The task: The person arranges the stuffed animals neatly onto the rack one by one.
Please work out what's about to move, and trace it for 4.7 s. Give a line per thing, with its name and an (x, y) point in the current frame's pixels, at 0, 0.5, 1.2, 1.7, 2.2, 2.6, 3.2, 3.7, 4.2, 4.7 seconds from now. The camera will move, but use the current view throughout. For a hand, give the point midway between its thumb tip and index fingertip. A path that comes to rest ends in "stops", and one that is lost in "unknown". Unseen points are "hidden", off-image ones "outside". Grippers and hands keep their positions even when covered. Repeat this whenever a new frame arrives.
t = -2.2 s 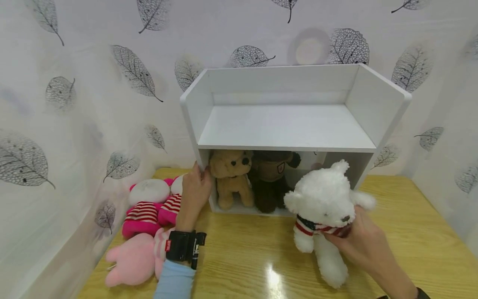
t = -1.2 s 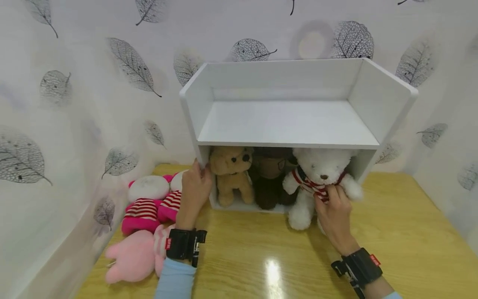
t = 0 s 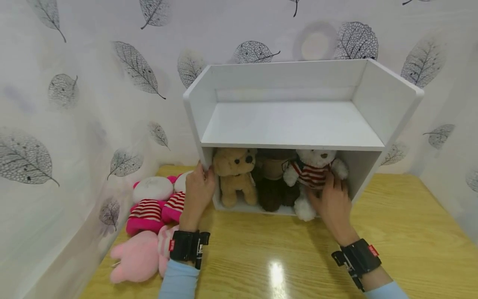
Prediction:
pink hippo plush: (148, 254) (148, 254) (148, 254) (148, 254) (149, 249) (149, 249) (212, 228) (229, 234) stops
left hand: (210, 167) (210, 168) (210, 168) (211, 178) (192, 238) (191, 242) (214, 215) (194, 249) (207, 233) (212, 240)
right hand: (316, 181) (305, 200) (307, 194) (317, 192) (347, 185) (363, 177) (369, 167) (369, 167) (368, 170) (367, 171)

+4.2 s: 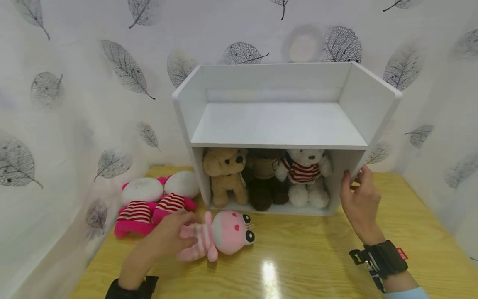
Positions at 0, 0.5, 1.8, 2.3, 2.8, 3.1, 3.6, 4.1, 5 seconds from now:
pink hippo plush: (217, 235) (218, 237) (221, 239) (253, 231) (273, 205) (281, 182) (286, 151) (289, 126) (301, 95)
left hand: (198, 233) (203, 240) (207, 240) (241, 232) (256, 211) (259, 194) (267, 169) (273, 148) (288, 112)

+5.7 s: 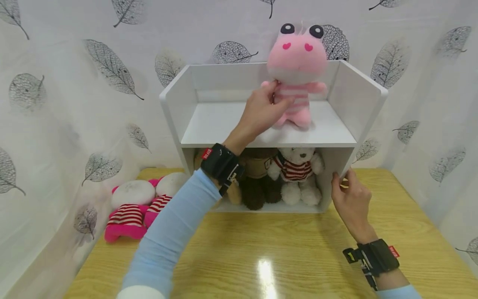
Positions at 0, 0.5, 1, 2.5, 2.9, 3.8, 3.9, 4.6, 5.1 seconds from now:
pink hippo plush: (296, 77) (297, 73) (295, 74) (320, 71) stops
left hand: (290, 95) (292, 87) (283, 90) (302, 80) (306, 84) (340, 147) (339, 156) (330, 203) (314, 224)

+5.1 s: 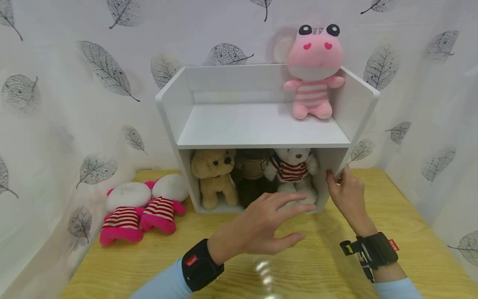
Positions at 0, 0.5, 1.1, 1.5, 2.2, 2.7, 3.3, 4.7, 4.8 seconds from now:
pink and white panda plush with yellow glasses: (164, 202) (164, 202) (164, 202) (164, 202) (166, 201) (166, 201) (161, 214) stops
left hand: (309, 223) (288, 231) (252, 227) (217, 221) (169, 224) (167, 212) (150, 220) (157, 228) (157, 229)

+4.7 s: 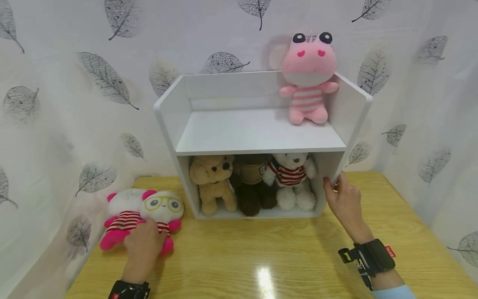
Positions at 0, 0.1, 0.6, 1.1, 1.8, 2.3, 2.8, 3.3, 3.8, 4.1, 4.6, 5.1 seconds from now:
pink and white panda plush with yellow glasses: (161, 219) (161, 220) (153, 222) (156, 216) (189, 207) (210, 188) (229, 152) (235, 112) (240, 96) (236, 92) (240, 87) (255, 84)
left hand: (157, 234) (156, 235) (148, 236) (153, 230) (184, 221) (203, 203) (221, 171) (225, 130) (232, 112) (231, 107) (236, 103) (247, 100)

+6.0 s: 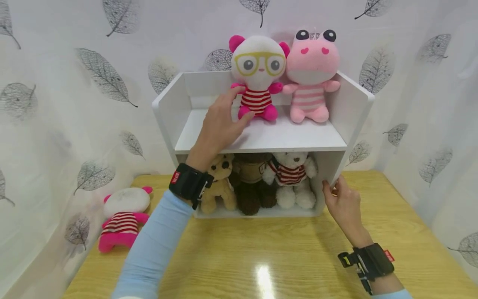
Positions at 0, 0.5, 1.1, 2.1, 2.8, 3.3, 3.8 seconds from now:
left hand: (249, 102) (262, 158) (275, 189) (261, 223) (215, 220) (161, 215) (138, 223)

